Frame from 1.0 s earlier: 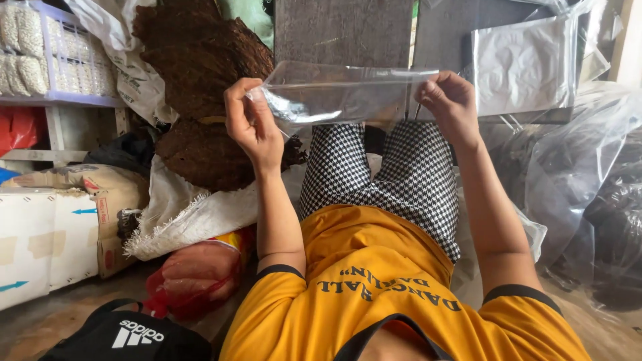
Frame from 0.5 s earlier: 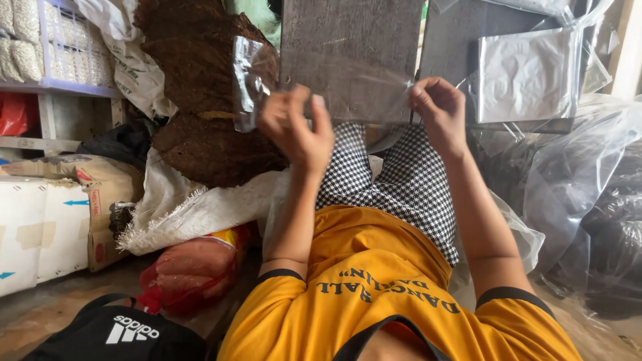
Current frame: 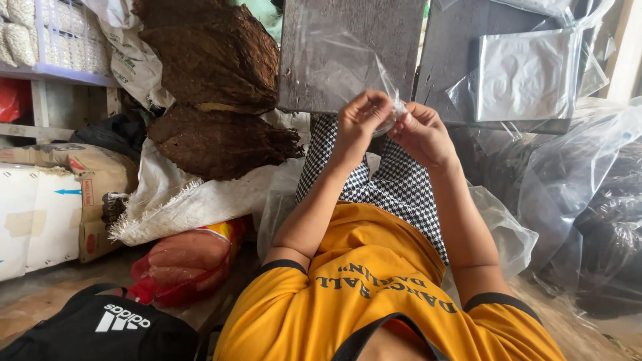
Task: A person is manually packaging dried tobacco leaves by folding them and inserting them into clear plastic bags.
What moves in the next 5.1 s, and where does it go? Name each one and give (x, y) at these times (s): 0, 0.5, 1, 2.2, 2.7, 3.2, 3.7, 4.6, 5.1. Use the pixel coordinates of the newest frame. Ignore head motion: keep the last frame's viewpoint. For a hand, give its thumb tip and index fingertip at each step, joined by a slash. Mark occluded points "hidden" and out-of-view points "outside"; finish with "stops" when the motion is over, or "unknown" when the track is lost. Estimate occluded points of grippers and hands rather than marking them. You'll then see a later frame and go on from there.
clear plastic bag: (353, 80) (367, 102) (370, 95) (462, 107) (477, 125) (538, 17) (485, 68) stops
dried brown tobacco leaf bundle: (211, 52) (211, 52) (211, 52) (211, 52) (211, 52) (211, 52) (211, 52) (243, 86) (213, 82)
left hand: (391, 102)/(394, 105) (405, 117)/(400, 100) (393, 110)/(389, 105) (456, 156)/(483, 149) (447, 61)/(447, 57) outside (292, 124)/(285, 118) (260, 77)/(272, 81) (225, 52)/(219, 45)
right hand: (404, 112)/(401, 118) (419, 105)/(423, 107) (410, 113)/(412, 93) (453, 94)/(451, 52) (516, 75)/(500, 33) (540, 147)/(549, 139) (453, 122)/(450, 119) (364, 132)/(358, 127) (353, 129)/(349, 126)

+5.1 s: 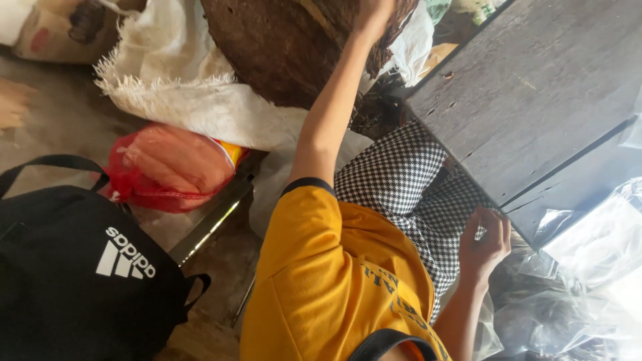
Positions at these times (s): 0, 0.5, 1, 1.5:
dried brown tobacco leaf bundle: (356, 15) (537, 163) (565, 227) (591, 270)
left hand: outside (406, 199)/(430, 190) (441, 182)/(439, 168) (489, 222)/(499, 216)
right hand: (482, 214)/(482, 208) (604, 222)/(573, 175) (537, 208)/(565, 194) (559, 182)/(572, 180)

